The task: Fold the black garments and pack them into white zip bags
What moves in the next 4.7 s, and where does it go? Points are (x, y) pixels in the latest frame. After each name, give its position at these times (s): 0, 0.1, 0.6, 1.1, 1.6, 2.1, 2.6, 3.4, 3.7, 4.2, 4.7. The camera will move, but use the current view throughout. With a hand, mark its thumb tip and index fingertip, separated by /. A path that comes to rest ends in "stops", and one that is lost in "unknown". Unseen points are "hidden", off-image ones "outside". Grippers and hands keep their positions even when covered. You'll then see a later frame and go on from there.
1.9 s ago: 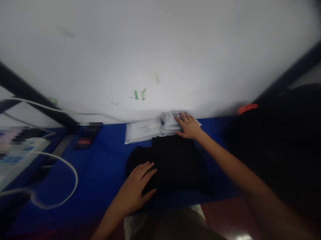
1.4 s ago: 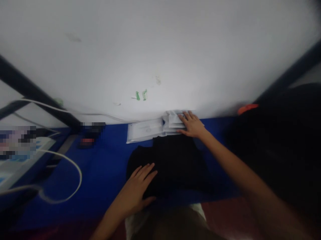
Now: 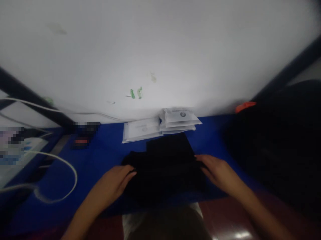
black garment: (164, 175) (164, 170) (164, 153) (166, 161) (158, 165) (153, 159) (171, 162) (172, 163) (161, 165) (156, 157) (152, 148)
white zip bag: (141, 129) (141, 129) (141, 129) (141, 129) (141, 129) (141, 129) (141, 129) (141, 129) (141, 129) (144, 128) (134, 130)
left hand: (135, 174)/(135, 173) (138, 164)/(137, 164) (147, 145)/(148, 143) (146, 162)/(148, 162) (124, 170)/(116, 167) (113, 139)/(108, 133) (159, 161)/(158, 157) (167, 173)/(167, 157) (146, 148)/(146, 145) (138, 136)/(140, 135) (124, 141)/(128, 139)
right hand: (202, 166)/(194, 160) (198, 156)/(193, 152) (184, 138)/(180, 138) (192, 153)/(188, 154) (191, 156)/(189, 155) (184, 160)/(181, 157) (182, 165)/(179, 161) (180, 162)/(171, 149) (169, 166)/(153, 155) (161, 164)/(149, 153) (160, 156)/(149, 150)

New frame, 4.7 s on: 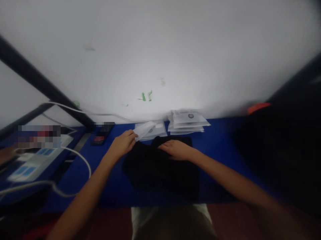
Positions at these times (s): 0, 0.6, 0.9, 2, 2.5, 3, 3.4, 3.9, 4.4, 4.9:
black garment: (160, 148) (154, 161) (156, 161) (154, 152) (154, 147) hidden hidden hidden hidden hidden
white zip bag: (145, 130) (150, 139) (151, 140) (149, 133) (151, 132) (153, 137) (151, 143) (148, 147) (152, 148) (146, 150)
left hand: (135, 140)/(139, 138) (141, 153)/(148, 138) (141, 163)/(152, 145) (144, 151)/(147, 140) (144, 143)/(148, 135) (153, 150)/(158, 140) (149, 157)/(155, 148) (136, 159)/(134, 153) (145, 164)/(142, 157) (140, 168)/(134, 169)
right hand: (169, 156)/(158, 149) (163, 171)/(153, 169) (162, 158)/(154, 155) (158, 148)/(152, 142) (158, 146)/(152, 140) (154, 143)/(150, 137) (152, 154)/(146, 145) (148, 166)/(146, 149) (150, 176)/(151, 175) (157, 159)/(159, 162)

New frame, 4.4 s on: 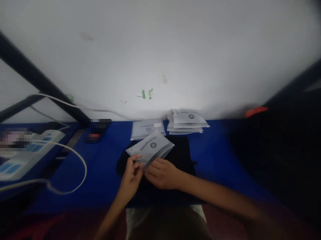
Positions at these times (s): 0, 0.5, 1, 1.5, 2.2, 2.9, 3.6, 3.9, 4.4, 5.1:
black garment: (176, 160) (176, 160) (176, 160) (176, 160) (176, 160) (176, 160) (168, 175) (169, 170) (171, 160) (165, 159)
white zip bag: (150, 148) (144, 150) (140, 157) (153, 147) (184, 117) (184, 116) (187, 115) stops
left hand: (143, 164)/(139, 157) (138, 168)/(130, 169) (134, 174)/(134, 169) (151, 185)/(152, 178) (171, 181)/(174, 163) (174, 191)/(173, 165) (135, 198)/(156, 188) (142, 171)/(146, 164) (158, 149)/(161, 145) (148, 167)/(149, 160)
right hand: (147, 176)/(148, 175) (155, 159)/(157, 163) (154, 160)/(146, 150) (169, 152)/(159, 141) (182, 127)/(184, 111) (181, 130)/(185, 113) (201, 199)/(185, 184) (203, 167)/(196, 164) (190, 144)/(184, 139) (196, 165)/(191, 160)

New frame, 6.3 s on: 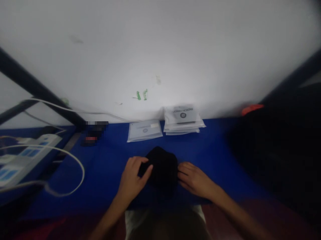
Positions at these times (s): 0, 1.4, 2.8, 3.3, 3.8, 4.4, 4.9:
black garment: (161, 169) (167, 208) hidden hidden hidden hidden hidden
white zip bag: (144, 131) (146, 132) (140, 152) (139, 154) (145, 153) (146, 153) (139, 154)
left hand: (150, 167)/(148, 161) (137, 139)/(140, 137) (142, 172)/(154, 155) (128, 172)/(122, 167) (139, 171)/(136, 164) (139, 169)/(135, 162) (141, 170)/(136, 160)
right hand: (179, 181)/(177, 180) (175, 210)/(164, 200) unknown

